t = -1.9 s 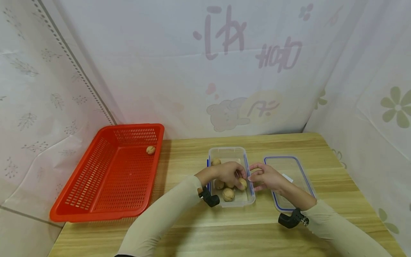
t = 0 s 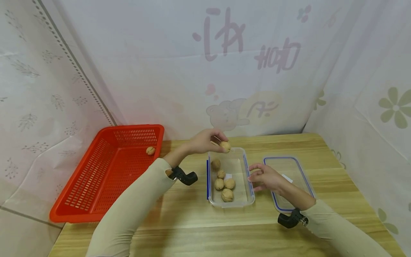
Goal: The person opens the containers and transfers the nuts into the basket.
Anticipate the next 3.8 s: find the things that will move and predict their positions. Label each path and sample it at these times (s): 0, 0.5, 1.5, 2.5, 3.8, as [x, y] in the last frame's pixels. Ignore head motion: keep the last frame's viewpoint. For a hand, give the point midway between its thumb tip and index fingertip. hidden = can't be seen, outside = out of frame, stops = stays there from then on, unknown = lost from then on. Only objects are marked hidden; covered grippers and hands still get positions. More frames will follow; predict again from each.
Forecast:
walnut: [225, 146] [207, 136] [167, 126] [139, 136] [138, 150]
left hand: [221, 148] [203, 137] [162, 127] [133, 134] [132, 148]

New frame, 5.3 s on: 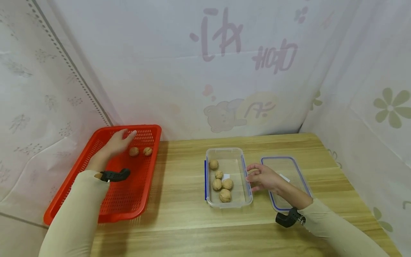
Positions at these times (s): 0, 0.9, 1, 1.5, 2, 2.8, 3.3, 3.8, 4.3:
left hand: [125, 131] [152, 127] [156, 128] [174, 134] [195, 143] [222, 159] [230, 171] [229, 176] [229, 184]

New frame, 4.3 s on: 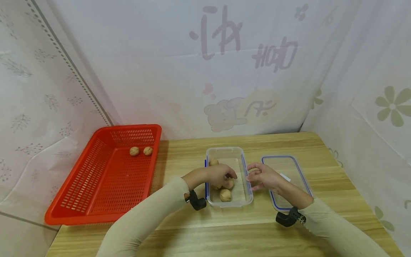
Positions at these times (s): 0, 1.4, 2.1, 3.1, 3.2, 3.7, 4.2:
walnut: [229, 183] [230, 181] [228, 168] [195, 146] [190, 145] [169, 140] [144, 135]
left hand: [229, 183] [229, 182] [227, 168] [193, 146] [189, 145] [167, 140] [142, 134]

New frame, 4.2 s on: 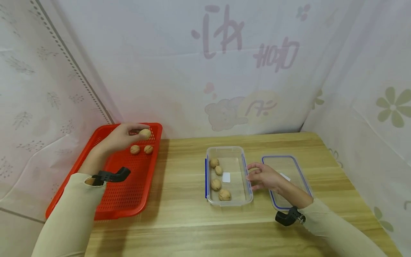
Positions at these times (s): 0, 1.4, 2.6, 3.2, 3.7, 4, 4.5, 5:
walnut: [145, 133] [119, 147] [124, 149] stops
left hand: [143, 133] [111, 144] [112, 146] [107, 134] [117, 133] [129, 131] [148, 135] [170, 139]

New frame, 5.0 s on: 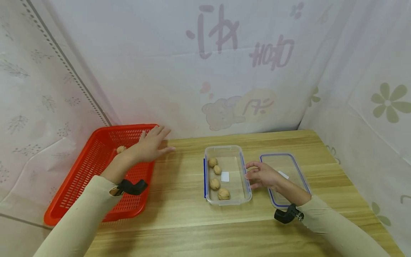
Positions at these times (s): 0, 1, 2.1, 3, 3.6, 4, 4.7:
walnut: [223, 194] [223, 194] [223, 194] [225, 194] [226, 193] [226, 193] [223, 175]
left hand: [167, 139] [216, 158] [225, 183] [221, 195] [223, 195] [222, 194] [220, 177]

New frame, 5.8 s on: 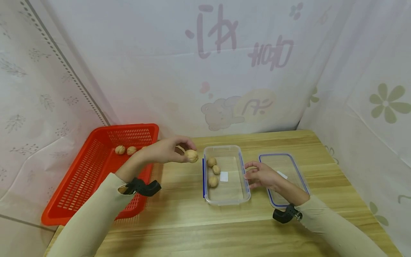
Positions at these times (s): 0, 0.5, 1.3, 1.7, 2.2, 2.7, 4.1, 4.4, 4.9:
walnut: [191, 156] [167, 150] [137, 148] [135, 152] [138, 155] [143, 159] stops
left hand: [188, 157] [163, 151] [133, 148] [130, 152] [133, 155] [138, 159] [137, 157] [131, 151] [128, 143]

